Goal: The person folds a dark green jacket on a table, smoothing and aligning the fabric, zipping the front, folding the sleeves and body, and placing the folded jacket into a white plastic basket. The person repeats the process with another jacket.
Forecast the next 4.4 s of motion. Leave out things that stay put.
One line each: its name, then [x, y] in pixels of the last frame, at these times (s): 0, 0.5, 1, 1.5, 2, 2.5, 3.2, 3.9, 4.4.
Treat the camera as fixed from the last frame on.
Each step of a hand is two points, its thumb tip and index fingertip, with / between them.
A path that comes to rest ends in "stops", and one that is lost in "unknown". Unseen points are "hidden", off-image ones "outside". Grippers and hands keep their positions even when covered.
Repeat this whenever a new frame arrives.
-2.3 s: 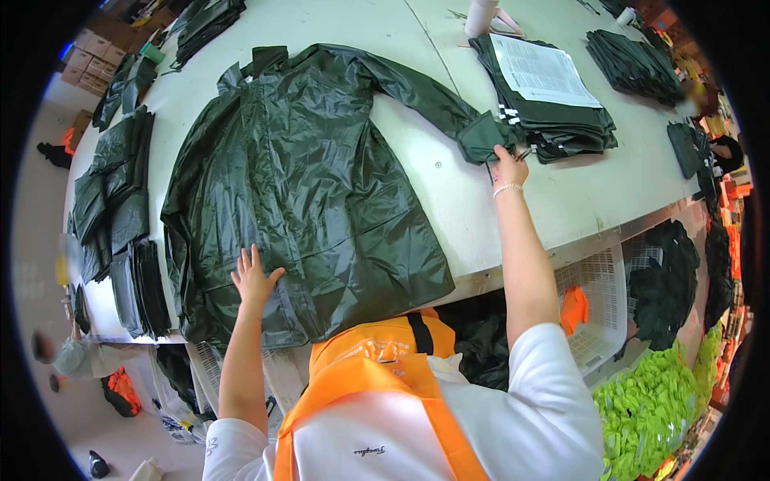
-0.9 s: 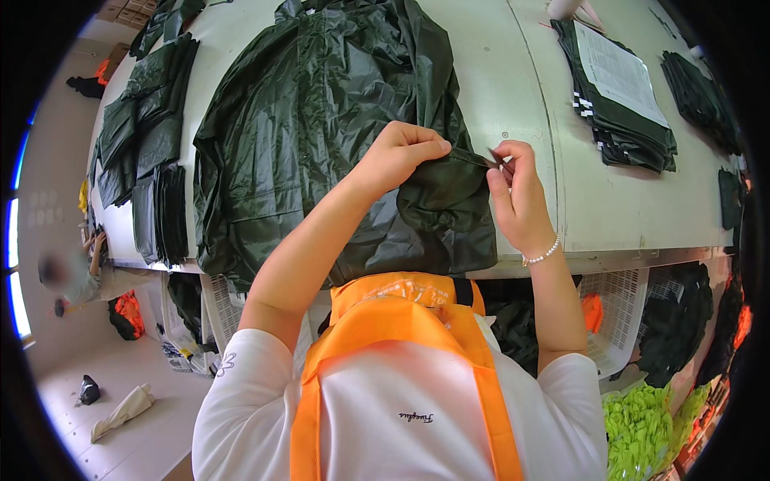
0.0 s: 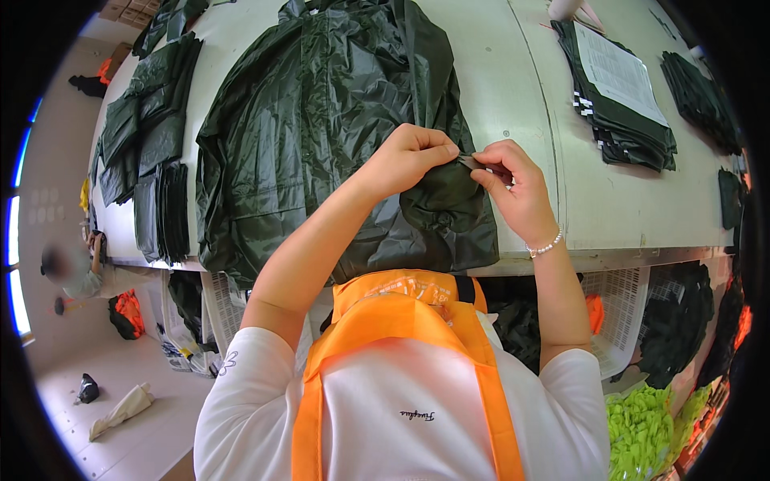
pink thread snips: [484, 167] [494, 177] [509, 181] [525, 185] [535, 199] [516, 207] [509, 201] [475, 218] [549, 177]
left hand: [453, 152]/[455, 160] [449, 141]/[457, 151] [394, 107]/[387, 97] [416, 155]/[403, 152] [446, 162]/[445, 154] [458, 185]/[444, 185] [453, 171]/[435, 159] [408, 153]/[398, 130] [412, 221]/[409, 200]
right hand: [475, 174]/[481, 162] [475, 185]/[485, 171] [418, 185]/[454, 190] [510, 175]/[521, 175] [500, 181]/[522, 186] [499, 197]/[512, 189] [486, 199]/[502, 177] [457, 212]/[462, 199] [536, 199]/[545, 185]

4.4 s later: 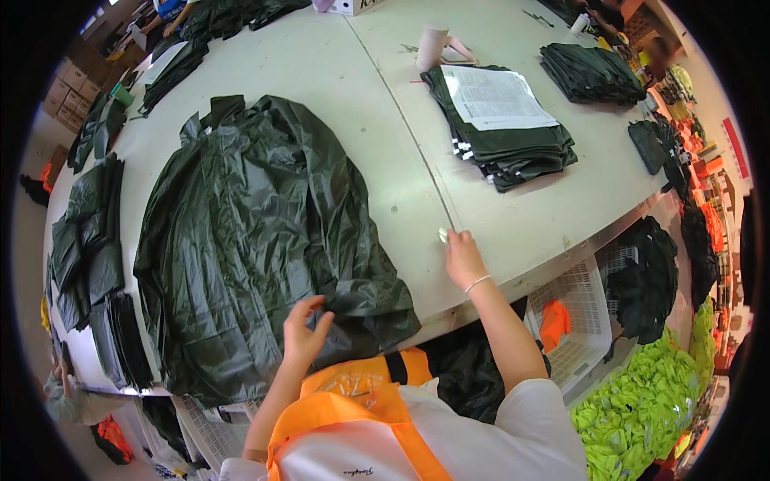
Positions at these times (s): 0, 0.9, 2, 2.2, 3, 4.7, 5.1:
dark green jacket: [265, 253] [265, 253] [235, 268] [232, 286] [351, 353] [291, 287] [277, 292]
pink thread snips: [444, 236] [450, 258] stops
left hand: [330, 320]/[321, 303] [306, 315]/[293, 296] [223, 202]/[214, 201] [212, 220]/[216, 215] unknown
right hand: [442, 258]/[447, 241] [486, 125]/[486, 127] [263, 265]/[257, 248] [259, 314]/[250, 297] [604, 320]/[607, 306] [402, 113]/[418, 114] [395, 143]/[401, 161]

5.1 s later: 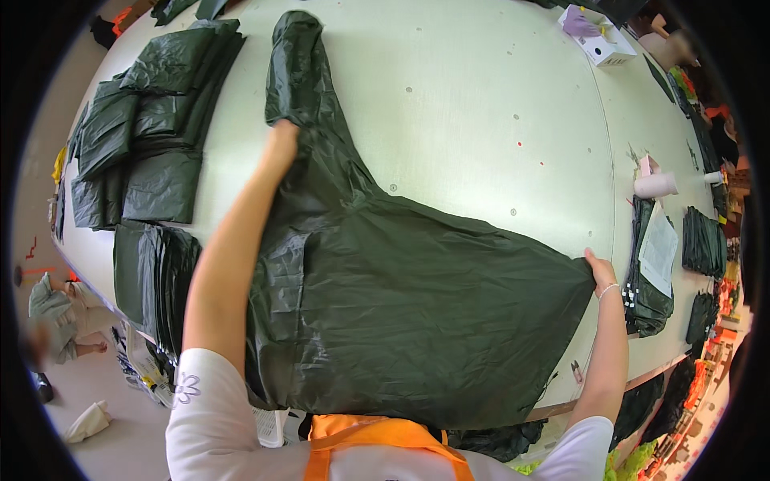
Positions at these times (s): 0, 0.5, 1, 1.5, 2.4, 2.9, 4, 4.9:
dark green jacket: [397, 301] [391, 307] [387, 304] [406, 293] [390, 267] [400, 274] [410, 280] [400, 267]
left hand: [299, 126]/[299, 132] [254, 206]/[236, 183] [253, 283]/[236, 259] [245, 283]/[230, 259] [247, 322]/[256, 325] [241, 308]/[245, 310] [270, 378]/[272, 372] [238, 309]/[225, 291]
right hand: [591, 246]/[582, 261] [572, 282]/[585, 275] [494, 324]/[518, 303] [538, 361]/[561, 348] [555, 362]/[554, 370] [569, 363]/[570, 361] [510, 420]/[514, 406] [576, 322]/[571, 320]

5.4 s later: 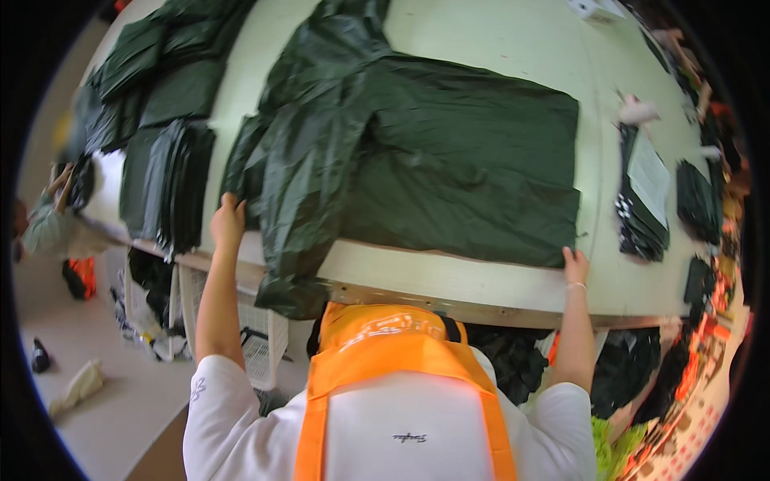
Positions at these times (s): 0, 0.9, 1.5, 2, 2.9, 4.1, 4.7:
dark green jacket: [415, 162] [407, 166] [404, 165] [430, 166] [432, 160] [405, 168] [378, 215]
left hand: [243, 200]/[233, 201] [256, 210]/[241, 213] [246, 220]/[242, 209] [384, 183]/[382, 147] [349, 202]/[342, 160] [252, 139]/[240, 130] [276, 248]/[270, 246]
right hand: [567, 249]/[569, 255] [305, 277]/[317, 264] [542, 193]/[552, 188] [585, 229]/[582, 231] [528, 225]/[538, 199] [566, 211]/[562, 182] [522, 268]/[522, 261]

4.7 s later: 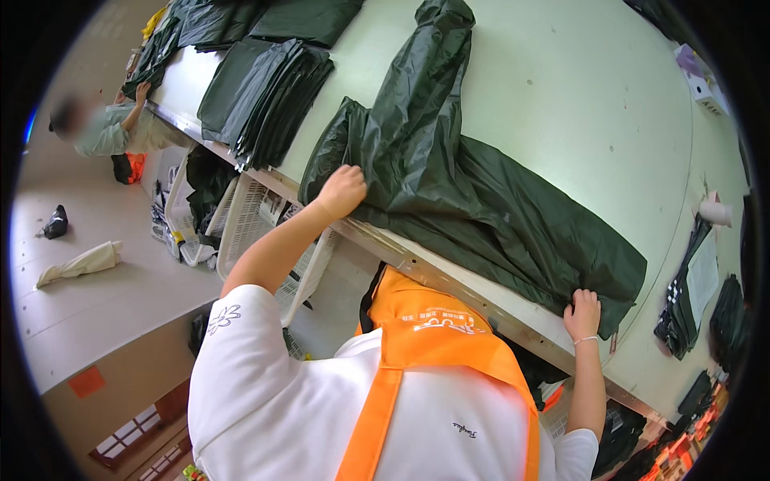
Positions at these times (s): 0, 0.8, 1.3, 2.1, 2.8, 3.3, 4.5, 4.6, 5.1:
dark green jacket: [469, 204] [468, 203] [486, 205] [476, 223] [487, 223] [482, 217] [465, 194] stops
left hand: [357, 197]/[351, 192] [377, 217]/[373, 203] [365, 164]/[364, 118] [336, 121]/[340, 119] [430, 181]/[426, 135] [396, 144]/[388, 109] [537, 206]/[533, 219] [540, 209]/[538, 223] [534, 224]/[528, 224]
right hand: [572, 308]/[575, 301] [452, 20]/[457, 17] [703, 193]/[701, 193] [690, 386]/[682, 385] [650, 264]/[659, 259] [603, 272]/[623, 262] [583, 245]/[589, 231] [578, 247]/[594, 231] [571, 228]/[592, 212]

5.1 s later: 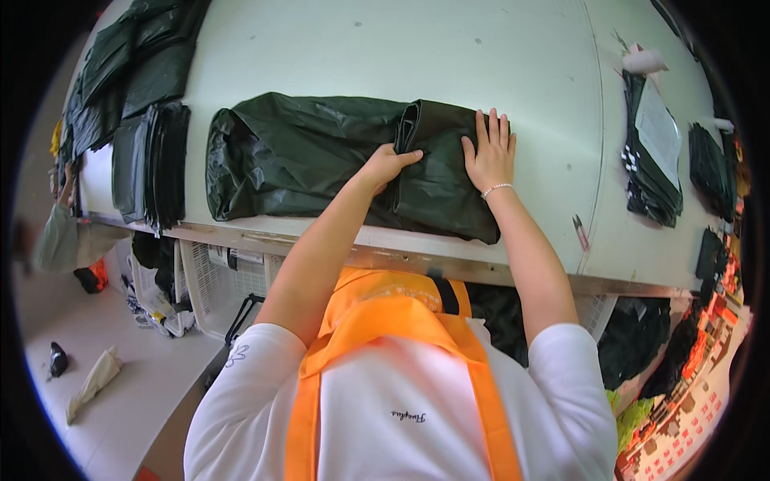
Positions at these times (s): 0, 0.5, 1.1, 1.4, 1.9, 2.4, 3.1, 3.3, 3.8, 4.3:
dark green jacket: [355, 162] [348, 159] [377, 169] [332, 167] [332, 167] [332, 167] [330, 163] [318, 159] [302, 157] [428, 148]
folded dark green pants: [140, 162] [140, 162] [140, 162] [140, 162] [168, 79] [418, 161] [412, 161] [393, 163] [394, 158] hidden
left hand: [419, 155]/[419, 158] [423, 175]/[426, 114] [234, 104]/[210, 78] [154, 154]/[148, 145] [162, 136]/[173, 110] [325, 163]/[358, 165] [278, 143]/[251, 129] [261, 163]/[222, 160] [199, 194]/[206, 181] [464, 231]/[468, 221]
right hand: [465, 139]/[480, 112] [427, 205]/[434, 162] [427, 160]/[433, 144] [219, 66]/[225, 69] [170, 57]/[174, 58] [501, 179]/[513, 163] [437, 178]/[431, 142] [426, 185]/[416, 143] [416, 188]/[405, 149] [514, 119]/[483, 113]

